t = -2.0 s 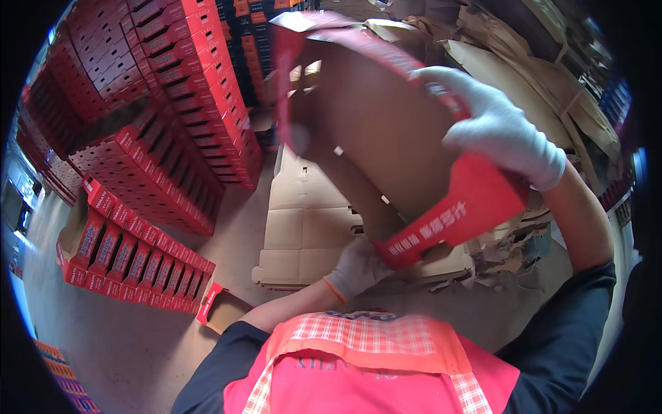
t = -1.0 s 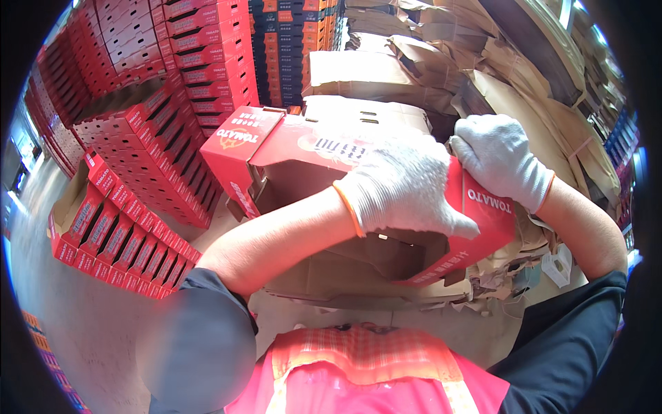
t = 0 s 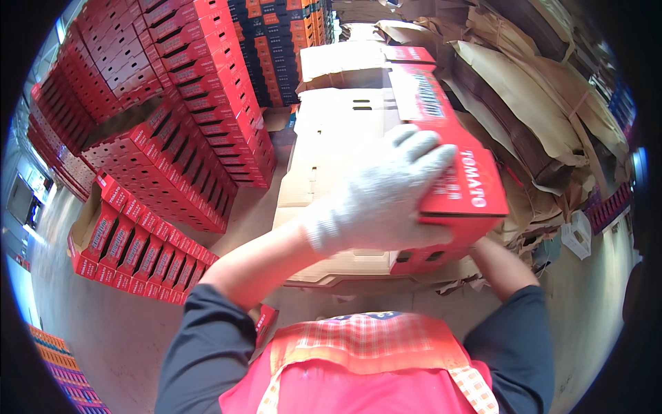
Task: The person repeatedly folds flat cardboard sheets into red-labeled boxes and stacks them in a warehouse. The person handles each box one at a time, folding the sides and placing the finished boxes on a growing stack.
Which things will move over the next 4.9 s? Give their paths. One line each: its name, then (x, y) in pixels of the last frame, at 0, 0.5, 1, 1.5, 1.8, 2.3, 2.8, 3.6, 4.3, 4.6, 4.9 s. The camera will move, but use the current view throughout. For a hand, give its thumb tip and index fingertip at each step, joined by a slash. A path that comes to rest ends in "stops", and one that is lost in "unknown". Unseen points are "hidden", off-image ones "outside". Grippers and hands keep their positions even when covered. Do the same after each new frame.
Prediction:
red cardboard tomato box: (440, 155) (432, 124) (426, 130) (348, 198) (340, 204) (256, 233) (190, 321) (230, 317) (224, 315) (229, 310) (229, 310)
left hand: (439, 232)/(448, 150) (502, 234)/(448, 128) (478, 239)/(441, 152) (267, 293)/(231, 262) (303, 279)/(294, 243) (255, 355)/(240, 341) (279, 359)/(271, 349) (282, 339)/(281, 333) (291, 345)/(288, 340) (268, 373)/(259, 372) (225, 366)/(199, 354)
right hand: (426, 191)/(421, 189) (466, 169)/(477, 154) (352, 153)/(343, 136) (365, 260)/(358, 235) (361, 289)/(344, 247) (283, 292)/(285, 262) (240, 337)/(222, 326) (264, 327)/(255, 324) (263, 328)/(255, 323) (279, 368)/(281, 367) (233, 360)/(229, 355)

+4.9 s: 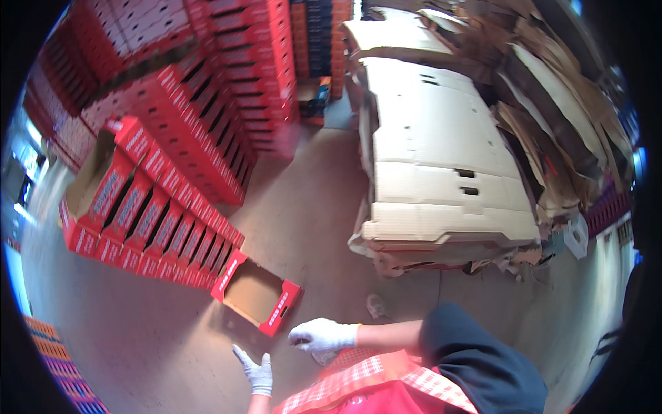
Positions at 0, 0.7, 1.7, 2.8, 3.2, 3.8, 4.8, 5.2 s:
red cardboard tomato box: (440, 150) (444, 153) (448, 159) (490, 156) (476, 148) (499, 119) (477, 128) (472, 134)
left hand: (267, 357)/(233, 344) (367, 168)/(363, 183) (437, 151)/(419, 133) (467, 189)/(454, 172) (454, 188)/(438, 184) (450, 173)/(450, 169) (565, 143)/(530, 106) (561, 146)/(544, 100)
right hand: (298, 348)/(290, 342) (502, 184)/(512, 173) (466, 179)/(473, 156) (540, 175)/(541, 170) (528, 205)/(520, 181) (556, 123)/(538, 98) (555, 95)/(553, 96) (522, 92)/(524, 98)

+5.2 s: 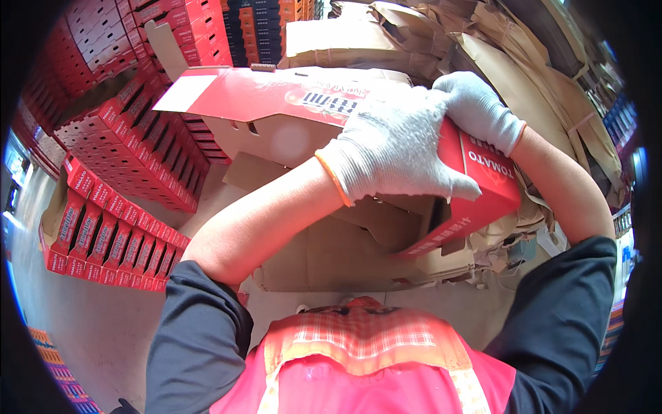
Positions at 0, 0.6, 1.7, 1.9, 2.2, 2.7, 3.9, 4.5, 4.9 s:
red cardboard tomato box: (346, 166) (368, 145) (439, 121) (440, 118) (422, 120) (366, 184) (379, 187) (413, 149) (366, 181)
left hand: (468, 191)/(450, 113) (307, 327)/(292, 217) (506, 239)/(462, 138) (499, 245)/(479, 152) (472, 236)/(414, 148) (266, 183)/(274, 143) (307, 207)/(298, 183) (382, 254)/(391, 254) (440, 293)/(435, 220)
right hand: (426, 101)/(437, 107) (473, 116)/(457, 114) (477, 163)/(488, 152) (434, 151)/(437, 139) (404, 60)/(405, 70) (443, 171)/(436, 164) (438, 215)/(444, 186) (494, 181)/(463, 110) (456, 125)/(447, 115)

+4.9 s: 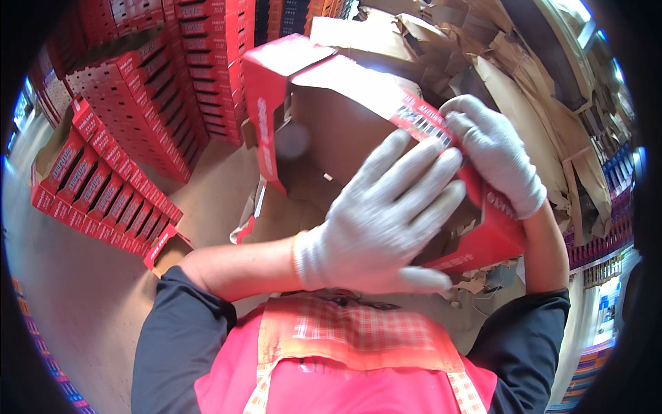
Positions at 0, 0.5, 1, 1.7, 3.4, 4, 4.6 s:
red cardboard tomato box: (372, 155) (375, 157) (367, 154) (382, 146) (334, 164) (155, 216) (164, 267)
left hand: (430, 269)/(433, 193) (476, 224)/(457, 155) (478, 228)/(466, 155) (357, 221)/(371, 122) (226, 257)/(206, 235) (234, 370)/(228, 367) (221, 300)/(216, 294)
right hand: (460, 118)/(453, 111) (520, 142)/(523, 146) (473, 133)/(476, 147) (427, 195)/(422, 192) (365, 273)/(348, 204) (215, 264)/(170, 227) (199, 287)/(184, 276)

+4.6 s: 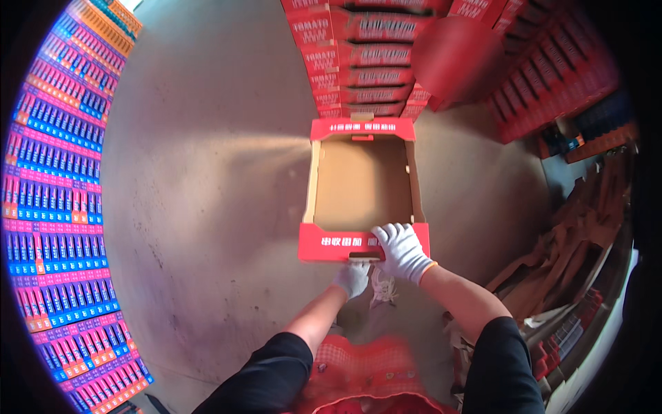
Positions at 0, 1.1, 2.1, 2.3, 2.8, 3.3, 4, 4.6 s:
red cardboard tomato box: (362, 188) (375, 171) stops
left hand: (367, 275)/(367, 261) (343, 328)/(342, 320) (605, 267)/(594, 227) (611, 258)/(599, 257) (601, 301)/(598, 265) (587, 345)/(599, 313) unknown
right hand: (379, 261)/(376, 229) (369, 268)/(369, 256) unknown

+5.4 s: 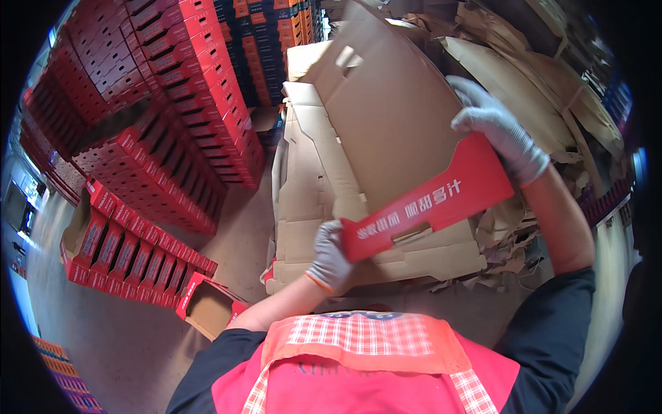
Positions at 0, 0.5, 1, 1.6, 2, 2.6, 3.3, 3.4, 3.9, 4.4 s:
red cardboard tomato box: (398, 145) (331, 172) (332, 166) (328, 172) (357, 160) (406, 125) (373, 127) (365, 129) (357, 184) (367, 195)
left hand: (340, 224)/(353, 223) (421, 224)/(396, 146) (423, 173)/(384, 130) (362, 84)/(357, 56) (298, 294)/(258, 191) (471, 208)/(439, 105) (428, 215)/(372, 148) (418, 227)/(358, 158) (268, 219)/(268, 185) (326, 197)/(321, 186)
right hand: (460, 123)/(435, 89) (384, 97)/(392, 90) (432, 87)/(444, 106) (354, 162)/(348, 107) (440, 146)/(431, 148) (457, 109)/(454, 82) (312, 68)/(312, 51) (336, 48)/(343, 62) (425, 164)/(418, 158) (408, 224)/(412, 187)

